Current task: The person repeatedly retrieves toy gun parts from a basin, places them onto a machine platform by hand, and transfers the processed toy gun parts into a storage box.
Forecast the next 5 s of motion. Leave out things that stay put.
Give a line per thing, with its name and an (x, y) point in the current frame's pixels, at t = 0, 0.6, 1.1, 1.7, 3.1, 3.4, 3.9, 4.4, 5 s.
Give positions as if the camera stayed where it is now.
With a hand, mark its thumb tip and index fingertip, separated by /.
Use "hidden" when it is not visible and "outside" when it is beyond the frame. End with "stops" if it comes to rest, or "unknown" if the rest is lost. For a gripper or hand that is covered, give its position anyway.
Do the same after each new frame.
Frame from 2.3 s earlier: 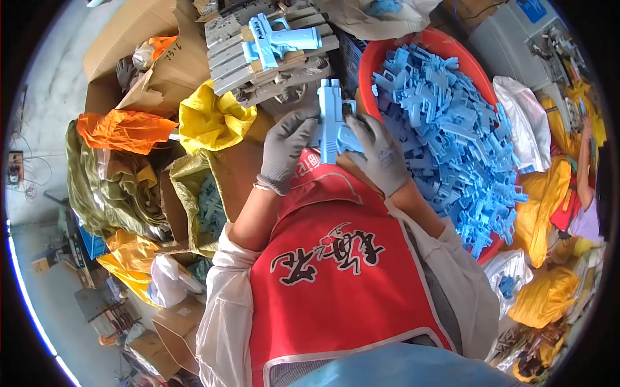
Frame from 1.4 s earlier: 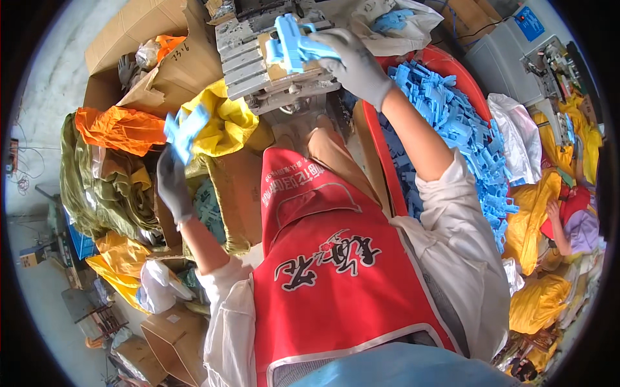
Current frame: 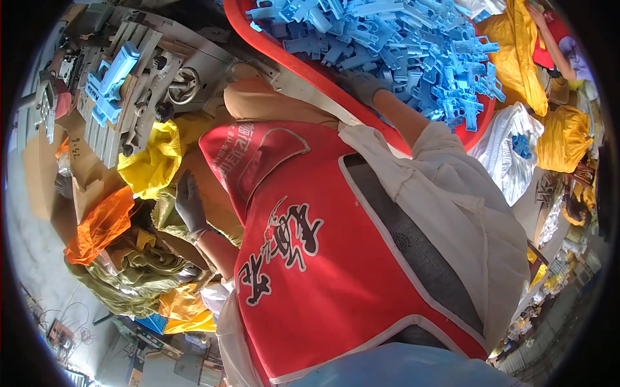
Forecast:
light blue toy gun part: hidden (309, 39) (216, 146) (248, 28) (111, 86) (111, 86) (111, 86) (111, 86) (90, 124)
light blue toy gun part: hidden hidden hidden hidden hidden (318, 12) (326, 38) (320, 4) (178, 7)
left hand: (190, 178)/(187, 171) (232, 130)/(229, 114) (202, 138)/(215, 127) (111, 116)/(96, 109) (164, 203)/(162, 197) (176, 190)/(173, 183) (180, 193)/(177, 186) (127, 173)/(117, 167) (101, 152)/(88, 149)
right hand: (346, 91)/(336, 81) (340, 44)/(339, 33) (264, 122)/(228, 112) (285, 60)/(268, 33) (257, 66)/(250, 53) (323, 36)/(329, 15) (334, 64)/(336, 48) (329, 23)/(315, 21) (184, 29)/(165, 9)

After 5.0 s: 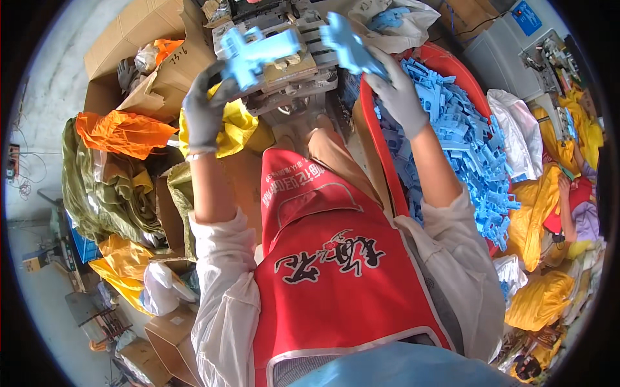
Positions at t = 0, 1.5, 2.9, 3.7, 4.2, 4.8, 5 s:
light blue toy gun part: (349, 46) (263, 52) (191, 134) hidden hidden hidden hidden
light blue toy gun part: hidden (406, 134) (303, 44) (294, 53) stops
light blue toy gun part: hidden hidden hidden hidden hidden (427, 152) (413, 143)
left hand: (230, 81)/(222, 66) (221, 174)/(221, 169) (183, 157)/(175, 148) (213, 169)/(214, 163) (225, 165)/(225, 156) (221, 110)/(219, 99) (247, 78)/(241, 61)
right hand: (367, 75)/(367, 51) (402, 151)/(418, 138) (324, 58)/(314, 34) (410, 163)/(410, 155) (418, 170)/(416, 160) (436, 163)/(427, 161) (430, 151)/(413, 153)

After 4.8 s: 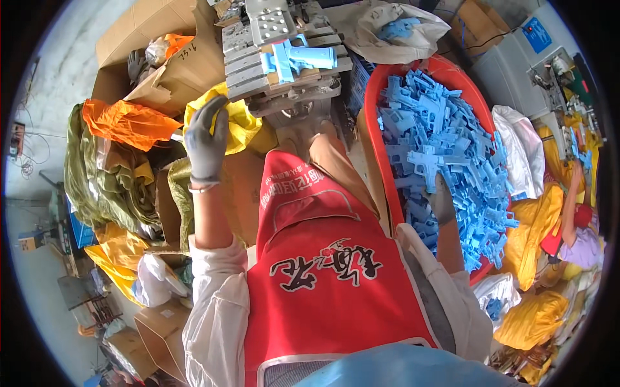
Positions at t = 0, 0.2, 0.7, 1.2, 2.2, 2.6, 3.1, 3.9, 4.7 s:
light blue toy gun part: (294, 59) (294, 59) (296, 56) (195, 135) hidden hidden hidden hidden hidden
light blue toy gun part: (427, 163) (412, 153) (406, 91) (292, 54) (296, 58) (296, 58) (296, 58) (278, 52) hidden
light blue toy gun part: hidden hidden hidden hidden hidden hidden hidden (394, 67) (296, 56)
left hand: (222, 111)/(221, 99) (249, 80)/(245, 64) (271, 71)/(266, 54) (190, 160)/(180, 153) (220, 168)/(220, 162) (223, 167)/(224, 164) (223, 146)/(223, 139) (253, 77)/(248, 59) (207, 181)/(206, 172)
right hand: (435, 174)/(427, 172) (429, 162)/(413, 164) (415, 111)/(407, 98) (323, 61)/(310, 41) (415, 156)/(418, 143) (388, 169)/(387, 164) (387, 171)/(389, 161) (396, 95)/(396, 78) (374, 109)/(380, 91)

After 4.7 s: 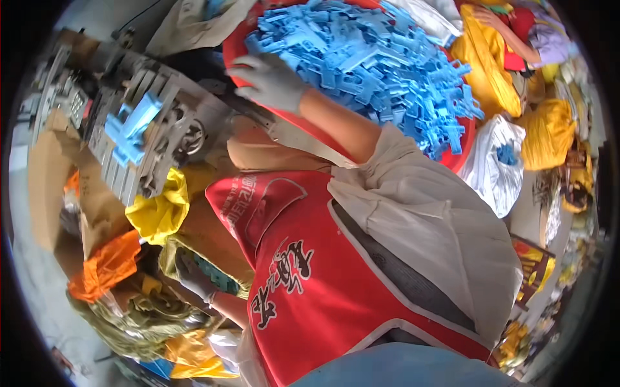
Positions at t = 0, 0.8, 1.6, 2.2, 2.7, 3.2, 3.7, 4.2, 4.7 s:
light blue toy gun part: (132, 129) (132, 129) (132, 129) (130, 226) hidden hidden hidden hidden hidden
light blue toy gun part: hidden (347, 78) (286, 69) (135, 112) (136, 126) stops
light blue toy gun part: hidden hidden hidden hidden hidden (345, 99) (328, 72) (333, 72) (295, 56)
left hand: (183, 257)/(178, 251) (189, 235)/(186, 229) (130, 167)/(117, 156) (145, 245)/(135, 242) (192, 281)/(187, 278) (185, 239)/(187, 234) (175, 250)/(170, 241) (131, 207)/(119, 199) (134, 153)/(121, 141)
right hand: (243, 89)/(235, 69) (361, 84)/(362, 72) (322, 71)/(315, 55) (176, 81)/(165, 72) (198, 93)/(192, 74) (364, 105)/(362, 93) (340, 98)/(343, 87) (349, 91)/(341, 85) (324, 79)/(309, 69)

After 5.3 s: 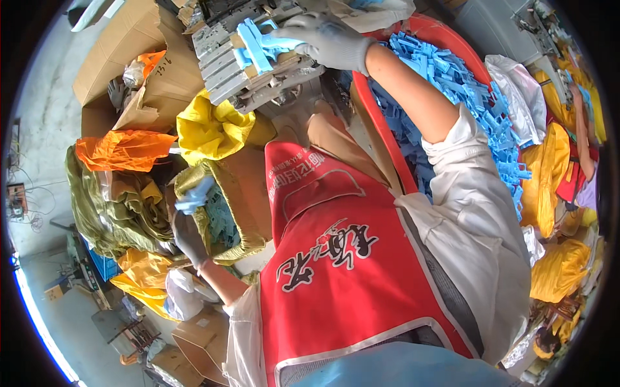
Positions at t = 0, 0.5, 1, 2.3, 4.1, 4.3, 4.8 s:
light blue toy gun part: hidden hidden hidden (410, 104) (265, 44) stops
left hand: (185, 214)/(179, 208) (219, 173)/(216, 166) (234, 160)/(232, 153) (244, 62)/(236, 43) (304, 148)/(306, 142) stops
right hand: (296, 46)/(274, 32) (366, 118)/(366, 105) (418, 141)/(426, 115) (419, 126)/(418, 114) (424, 134)/(436, 126) (409, 138)/(420, 125) (407, 146)/(416, 132)

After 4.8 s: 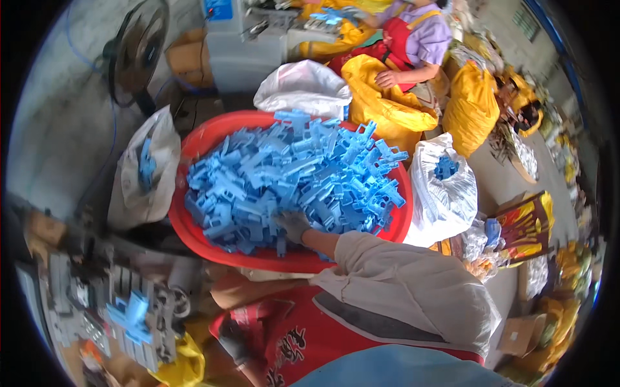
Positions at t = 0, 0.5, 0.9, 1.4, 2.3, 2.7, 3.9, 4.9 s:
light blue toy gun part: (132, 316) (132, 316) (132, 316) (132, 316) (132, 316) (125, 329) hidden hidden
light blue toy gun part: (262, 208) (261, 222) (210, 234) (219, 258) (224, 251) (180, 242) (134, 319) (134, 319)
left hand: (232, 324)/(228, 318) (180, 365)/(166, 361) (142, 336)/(122, 329) (145, 338)/(122, 333) (145, 342)/(121, 333) (139, 348)/(124, 342) (217, 386)/(212, 383) (172, 384)/(162, 379)
right hand: (281, 236)/(273, 220) (279, 230)/(268, 214) (232, 245)/(218, 229) (234, 252)/(228, 253) (239, 254)/(230, 252) (197, 251)/(186, 238) (253, 214)/(245, 208) (263, 219)/(259, 211)

